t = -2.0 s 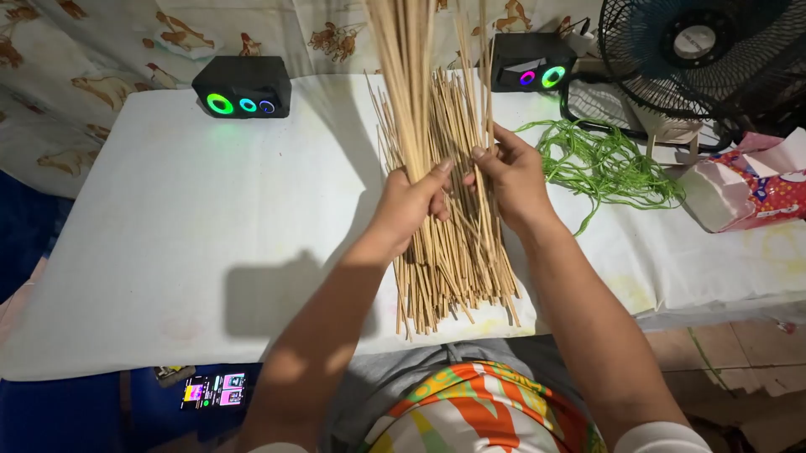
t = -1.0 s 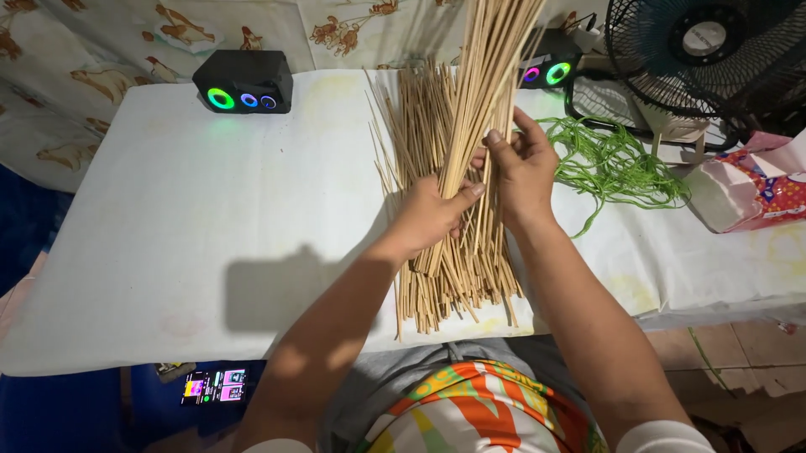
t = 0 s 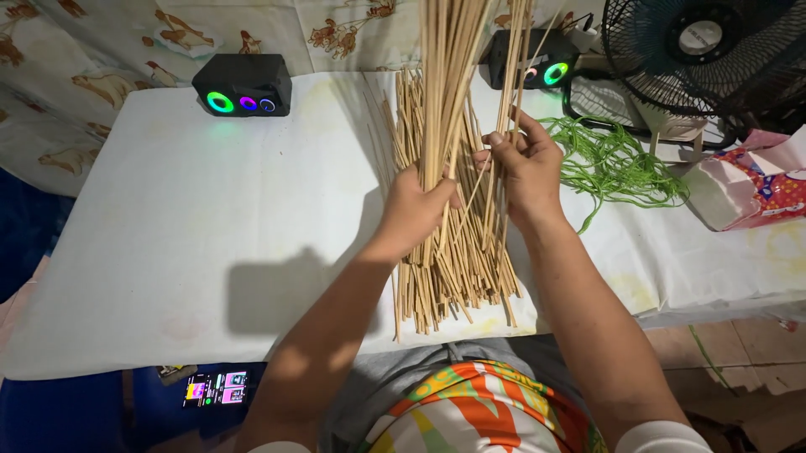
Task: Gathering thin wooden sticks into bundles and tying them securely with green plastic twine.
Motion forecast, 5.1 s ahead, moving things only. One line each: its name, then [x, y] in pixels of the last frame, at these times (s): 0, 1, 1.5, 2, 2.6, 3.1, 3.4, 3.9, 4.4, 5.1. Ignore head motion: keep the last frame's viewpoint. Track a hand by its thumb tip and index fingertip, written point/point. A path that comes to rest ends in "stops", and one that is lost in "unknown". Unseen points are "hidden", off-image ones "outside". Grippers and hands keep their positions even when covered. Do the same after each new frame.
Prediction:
bundle of thin wooden sticks: [442, 113] [440, 90] [434, 95] [417, 102] [432, 89] [444, 90] [443, 84] [431, 86] [424, 88] [433, 94]
small bunch of wooden sticks: [506, 126] [500, 111] [498, 116] [496, 117] [497, 111] [510, 113] [507, 114] stops
left hand: [450, 184]/[452, 180] [461, 167]/[460, 173] [457, 167]/[462, 163] [457, 154]/[460, 178] [465, 155]/[462, 158] [460, 180]/[459, 160] [477, 148]/[469, 145] [467, 152]/[464, 153] [461, 133]/[462, 157] [460, 145]/[469, 138]
right hand: [498, 138]/[511, 111] [490, 137]/[488, 127] [491, 139]/[489, 132] [489, 137]/[488, 131] [476, 133]/[482, 127] [493, 131]/[498, 122] [487, 129]/[494, 122] [493, 128]/[501, 126] [489, 133]/[495, 128] [492, 127]/[496, 121]

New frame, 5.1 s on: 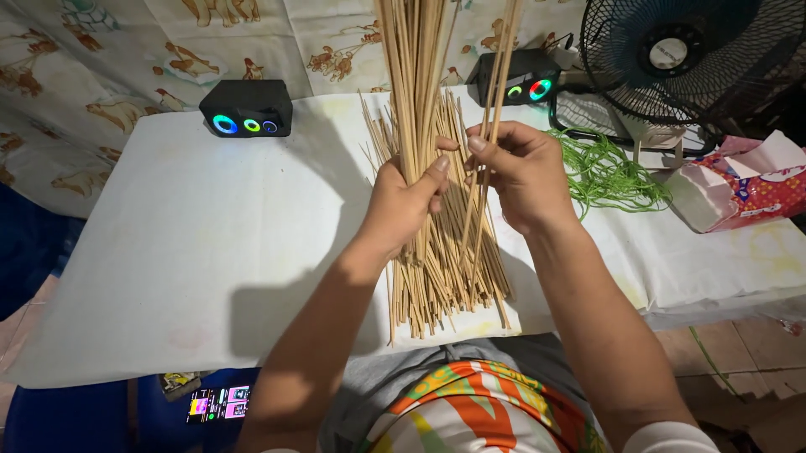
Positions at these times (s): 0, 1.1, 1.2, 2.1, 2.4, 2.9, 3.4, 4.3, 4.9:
bundle of thin wooden sticks: [414, 111] [424, 101] [423, 101] [447, 108] [437, 104] [426, 94] [484, 96] [534, 51] [354, 72]
small bunch of wooden sticks: [487, 132] [504, 121] [504, 121] [498, 121] [499, 123] [516, 119] hidden hidden hidden
left hand: [442, 157]/[451, 150] [451, 161]/[453, 162] [450, 160]/[452, 165] [483, 176]/[468, 178] [478, 161]/[477, 159] [467, 123]/[464, 128] [504, 146]/[500, 145] [473, 160]/[481, 153] [379, 129]/[386, 114]
right hand: [472, 140]/[476, 134] [484, 126]/[485, 135] [483, 126]/[485, 137] [478, 114]/[485, 104] [500, 93]/[499, 80] [514, 92]/[509, 67] [511, 71]/[497, 72] [462, 43]/[486, 56] [482, 90]/[480, 52]

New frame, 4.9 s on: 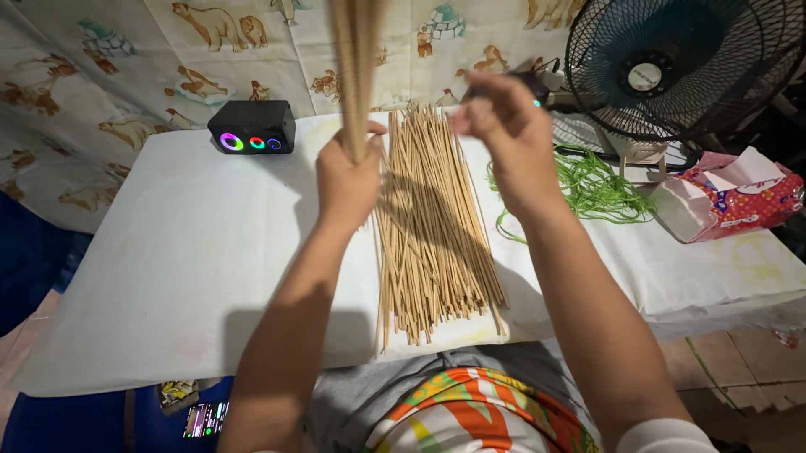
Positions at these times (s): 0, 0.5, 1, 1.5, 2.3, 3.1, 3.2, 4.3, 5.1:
bundle of thin wooden sticks: [355, 94] [341, 109] [330, 106] [327, 111] [314, 106] [401, 88] [399, 88] [421, 101] [404, 92]
small bunch of wooden sticks: hidden hidden [415, 217] [499, 197] [504, 155] [457, 127] [460, 127] [471, 126] hidden
left hand: [378, 145]/[384, 132] [370, 168]/[369, 163] [365, 169]/[366, 162] [363, 170]/[363, 161] [356, 167]/[356, 161] [451, 143]/[443, 149] [450, 143]/[442, 149] [457, 155]/[449, 156] [449, 130]/[444, 138]
right hand: [469, 109]/[467, 77] [359, 277]/[369, 257] [409, 255]/[408, 254] [510, 217]/[499, 209] [534, 202]/[541, 155] [456, 179]/[458, 170] stops

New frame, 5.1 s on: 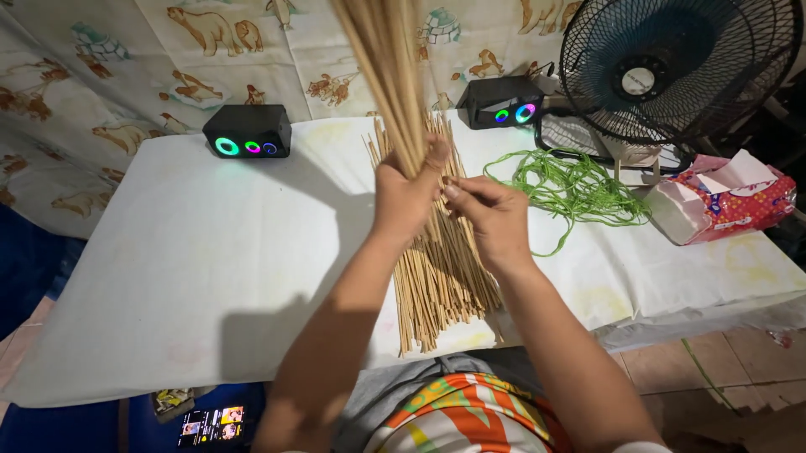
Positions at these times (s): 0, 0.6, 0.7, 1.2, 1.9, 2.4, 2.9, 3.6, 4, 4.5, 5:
bundle of thin wooden sticks: [397, 101] [378, 103] [368, 100] [301, 112] [332, 112] [356, 110] [419, 109] [367, 111] [387, 120] [380, 132] [387, 138]
thin wooden stick: hidden hidden hidden hidden hidden hidden hidden hidden [428, 211] [455, 183] [428, 157]
left hand: [442, 139]/[437, 146] [433, 137]/[432, 146] [434, 136]/[415, 131] [382, 122]/[392, 112] [429, 141]/[441, 141] [443, 144]/[457, 164] [489, 182]/[472, 165] [387, 168]/[383, 167] [393, 172]/[392, 171] [418, 185]/[422, 196] [442, 202]/[435, 198]
right hand: [449, 190]/[454, 183] [451, 186]/[449, 166] [442, 190]/[438, 169] [517, 162]/[481, 159] [529, 176]/[458, 169] [530, 163]/[482, 152] [433, 233]/[429, 203] [441, 237]/[431, 206] [442, 233]/[428, 211] [458, 191]/[451, 179] [424, 188]/[428, 183]

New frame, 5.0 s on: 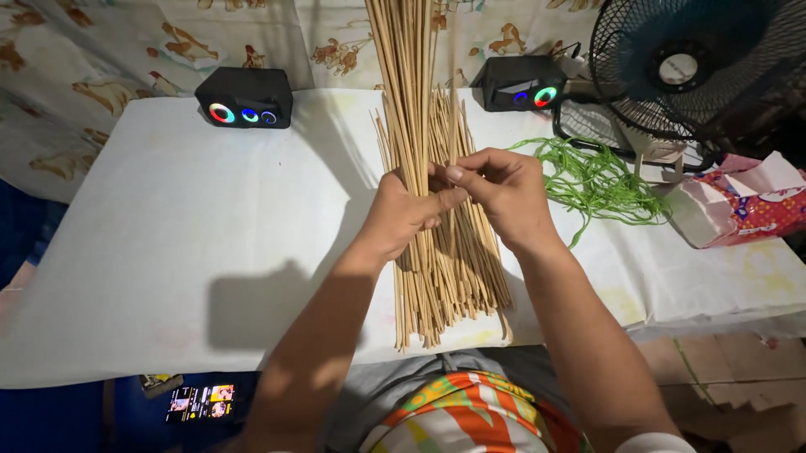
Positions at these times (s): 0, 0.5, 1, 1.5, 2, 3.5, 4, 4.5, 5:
bundle of thin wooden sticks: [409, 113] [394, 113] [388, 108] [330, 92] [371, 96] [387, 117] [393, 120] [405, 120] [389, 118]
thin wooden stick: [452, 138] [486, 126] [446, 146] hidden hidden hidden hidden hidden hidden
pair of thin wooden sticks: hidden hidden hidden [443, 202] [479, 208] [479, 134] [469, 135] [462, 135] [452, 142]
left hand: [466, 190]/[456, 184] [433, 182]/[427, 181] [432, 163]/[439, 178] [388, 141]/[389, 134] [393, 149]/[399, 142] [438, 176]/[427, 182] [437, 165]/[441, 161] [447, 181]/[448, 176] [435, 161]/[442, 153]
right hand: [445, 173]/[450, 168] [478, 153]/[478, 147] [443, 169]/[445, 154] [454, 218]/[447, 195] [486, 221]/[472, 211] [472, 170]/[474, 155] [452, 162]/[481, 98] [443, 167]/[452, 124] [440, 164]/[446, 126]

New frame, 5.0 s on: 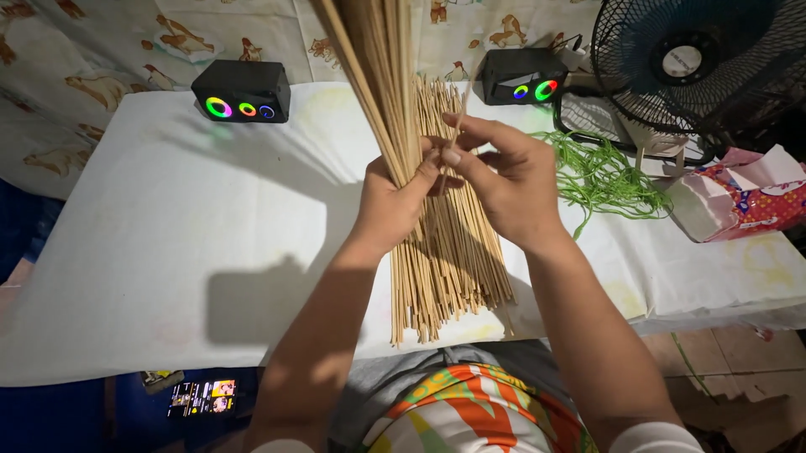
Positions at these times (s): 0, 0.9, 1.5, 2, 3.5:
bundle of thin wooden sticks: [392, 107] [352, 83] [356, 88] [410, 111] [381, 95]
left hand: [437, 151]/[445, 143] [382, 131]/[385, 129] [387, 138]/[390, 128] [446, 189]/[453, 181] [406, 151]/[398, 161]
right hand: [442, 154]/[449, 116] [477, 177]/[474, 167] [451, 213]/[452, 190] [456, 167]/[464, 146] [566, 180]/[567, 176]

